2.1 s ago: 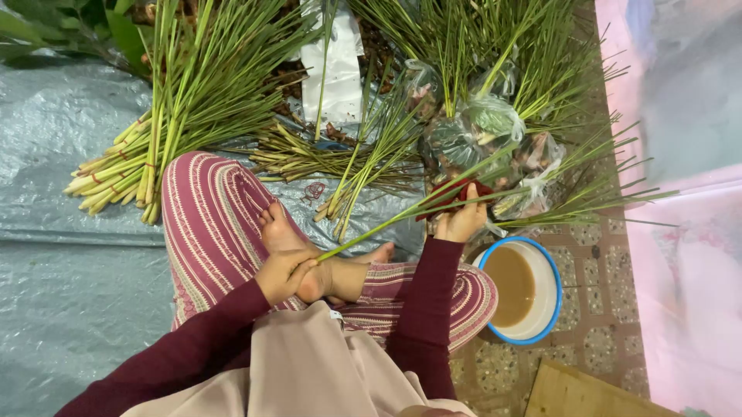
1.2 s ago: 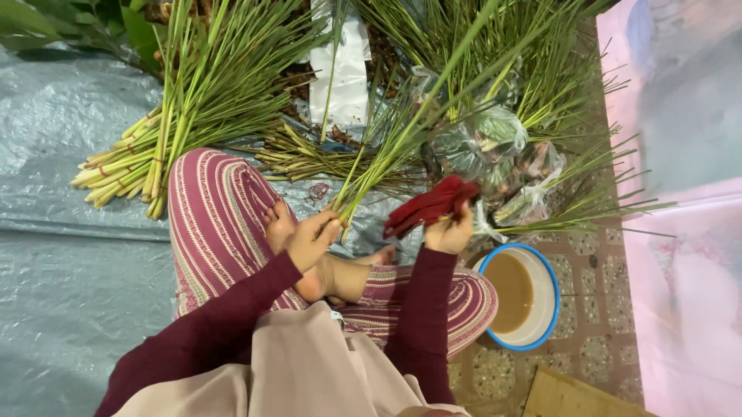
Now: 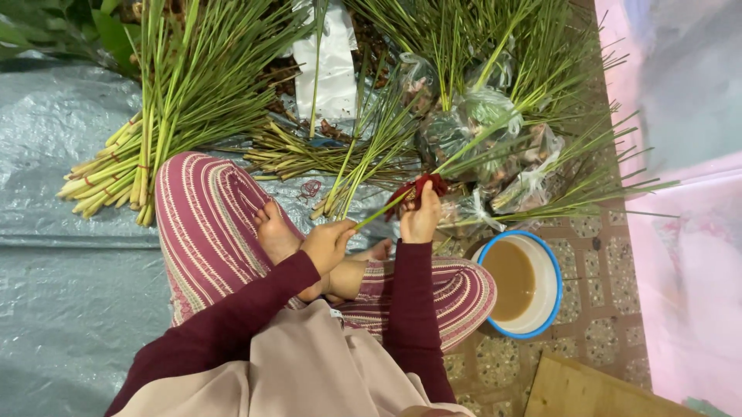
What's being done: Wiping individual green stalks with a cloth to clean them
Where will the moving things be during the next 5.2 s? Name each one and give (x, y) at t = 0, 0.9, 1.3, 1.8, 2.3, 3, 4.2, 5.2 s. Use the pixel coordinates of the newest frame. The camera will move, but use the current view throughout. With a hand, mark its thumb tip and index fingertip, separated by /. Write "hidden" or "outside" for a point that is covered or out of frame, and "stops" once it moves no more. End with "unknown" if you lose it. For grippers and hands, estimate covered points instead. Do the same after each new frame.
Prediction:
dark red cloth: (415, 191) (407, 194) (367, 198) (396, 192) (377, 196) (347, 204) (354, 206) (389, 193)
green lemongrass stalk: (446, 166) (441, 166) (425, 145) (445, 161) (427, 149) (407, 136) (408, 133) (424, 153)
left hand: (352, 231)/(357, 228) (349, 228)/(354, 224) (344, 218)/(348, 212) (341, 219)/(339, 225) (346, 221)/(338, 221) (329, 228)/(330, 245) (335, 223)/(336, 241) (336, 242)/(333, 260)
right hand: (429, 180)/(419, 189) (415, 186)/(408, 194) (374, 193)/(370, 203) (397, 184)/(388, 187) (376, 193)/(373, 203) (364, 193)/(355, 198) (362, 194)/(353, 201) (389, 185)/(380, 191)

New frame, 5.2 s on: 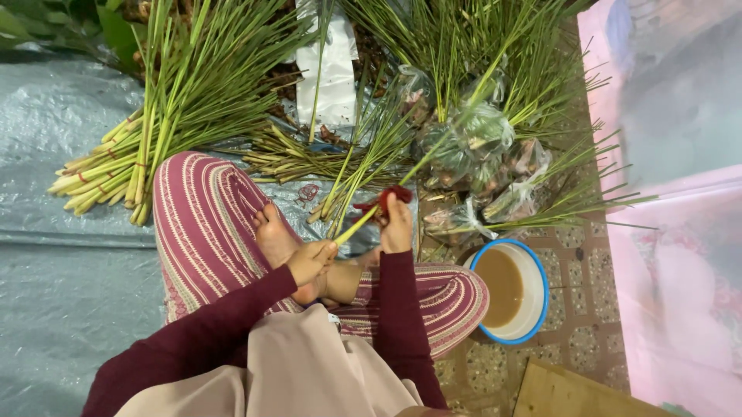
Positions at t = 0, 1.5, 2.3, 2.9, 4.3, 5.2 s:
dark red cloth: (390, 198) (324, 226) (322, 229) (329, 225) (321, 229) (333, 221)
green lemongrass stalk: (424, 160) (284, 111) (283, 110) (314, 122) (276, 112) (320, 122)
left hand: (335, 246)/(331, 263) (305, 189)/(312, 189) (301, 177)/(310, 181) (321, 196)/(331, 202) (308, 183)/(311, 180) (330, 205)/(321, 210)
right hand: (390, 190)/(381, 196) (316, 230)/(326, 239) (321, 227)/(327, 242) (331, 222)/(331, 238) (322, 226)/(328, 241) (326, 225)/(331, 234)

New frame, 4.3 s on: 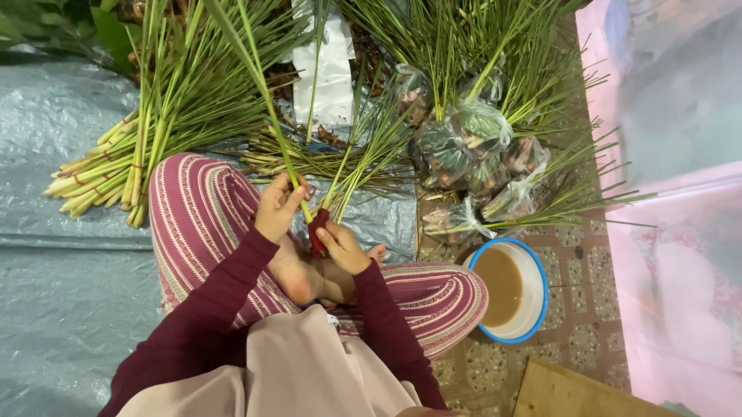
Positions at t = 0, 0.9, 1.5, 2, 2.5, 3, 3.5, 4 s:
dark red cloth: (318, 231) (329, 222) (327, 224) (321, 230) (340, 216) (339, 219) (340, 219) (377, 207)
green lemongrass stalk: (271, 114) (316, 123) (257, 118) (275, 113) (229, 129) (242, 122) (193, 156) (234, 239)
left hand: (304, 184)/(307, 182) (326, 207)/(317, 212) (299, 186)/(295, 198) (307, 194)/(303, 205) (294, 187)/(301, 202) (308, 201)/(298, 214) (319, 208)/(310, 200) (338, 221)/(333, 224)
right hand: (318, 227)/(324, 242) (322, 227)/(327, 235) (326, 228)/(323, 220) (320, 228)/(320, 231) (342, 218)/(333, 215) (342, 217)/(340, 223) (346, 214)/(343, 214) (395, 206)/(379, 194)

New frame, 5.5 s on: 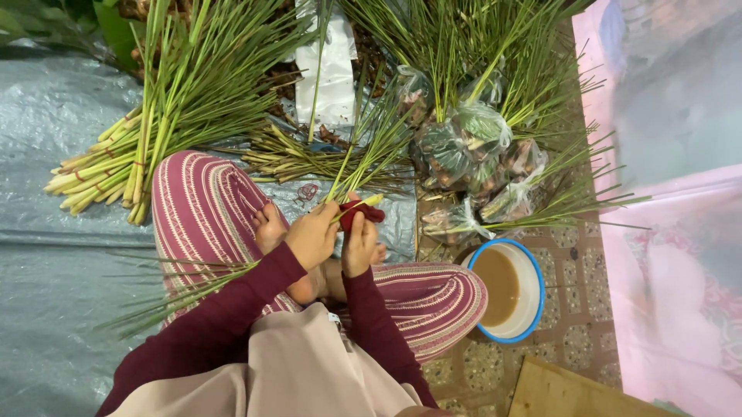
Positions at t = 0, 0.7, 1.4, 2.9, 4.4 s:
dark red cloth: (359, 213) (364, 209) (358, 214) (390, 215) (357, 234)
green lemongrass stalk: (253, 265) (244, 262) (238, 258) (231, 241) (347, 133)
left hand: (339, 225)/(338, 218) (335, 226)/(334, 218) (334, 220)/(333, 217) (334, 224)/(330, 221) (343, 217)/(341, 184)
right hand: (358, 206)/(338, 208) (376, 206)/(363, 191) (353, 203)/(338, 214) (409, 205)/(400, 201) (345, 240)/(343, 241)

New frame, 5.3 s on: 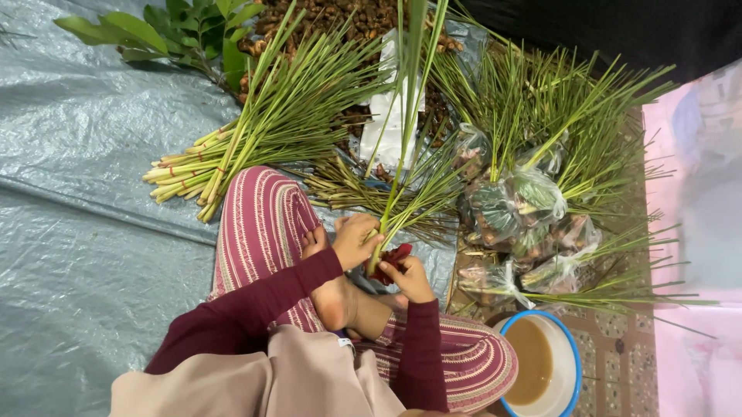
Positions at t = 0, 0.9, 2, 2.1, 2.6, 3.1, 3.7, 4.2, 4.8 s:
dark red cloth: (392, 261) (395, 261) (392, 252) (392, 251) (391, 247) (393, 246) (389, 249) (415, 254) (435, 269)
green lemongrass stalk: (401, 164) (360, 104) (397, 97) (396, 99) (394, 100) (399, 89) (404, 83) (396, 113) (396, 113)
green lemongrass stalk: (388, 112) (388, 112) (388, 112) (388, 112) (415, 76) (411, 75) (411, 75) (394, 116) (394, 116)
left hand: (384, 237)/(378, 234) (356, 168)/(361, 168) (391, 144)/(376, 135) (389, 143)/(377, 138) (388, 128)/(387, 130) (400, 114)/(397, 108) (417, 121)/(416, 98) (362, 221)/(363, 213) (366, 233)/(360, 228)
right hand: (379, 264)/(385, 274) (393, 251)/(401, 258) (390, 240)/(397, 249) (389, 239)/(396, 247) (388, 234)/(395, 243) (390, 233)/(395, 243) (387, 235)/(394, 245) (436, 251)/(427, 251) (450, 276)/(450, 269)

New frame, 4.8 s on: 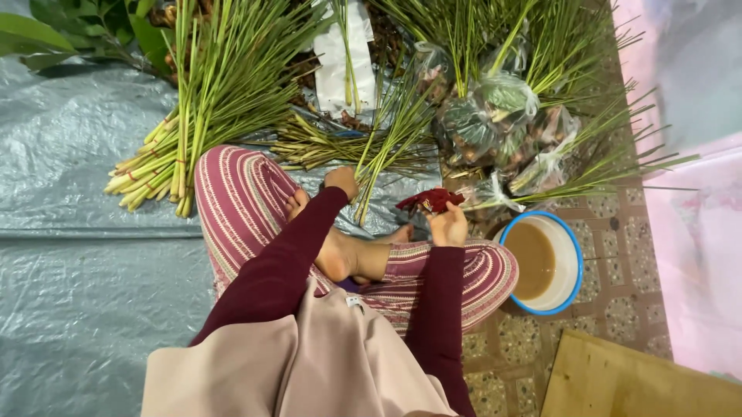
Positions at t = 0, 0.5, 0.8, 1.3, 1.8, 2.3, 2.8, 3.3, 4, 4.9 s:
dark red cloth: (430, 202) (414, 196) (410, 197) (398, 196) (409, 189) (415, 181) (402, 192) (418, 186) (397, 193) (402, 199)
green lemongrass stalk: (377, 122) (403, 120) (419, 123) (439, 139) (441, 161) (444, 154) (433, 157) (450, 171) (444, 132) (454, 126)
left hand: (356, 185)/(349, 182) (376, 194)/(381, 188) (385, 186)/(388, 174) (390, 214)/(391, 202) (394, 239)/(391, 229) (386, 221)/(386, 212) (386, 228)/(388, 222) (384, 237)/(387, 233) (388, 202)/(381, 215) (389, 208)/(386, 224)
right hand: (446, 203)/(445, 197) (432, 196)/(440, 202) (417, 194)/(419, 204) (398, 197)/(394, 202) (428, 186)/(422, 189) (422, 175)/(418, 181) (415, 180)/(411, 189) (440, 184)/(434, 183) (393, 194)/(387, 197) (400, 197)/(391, 198)

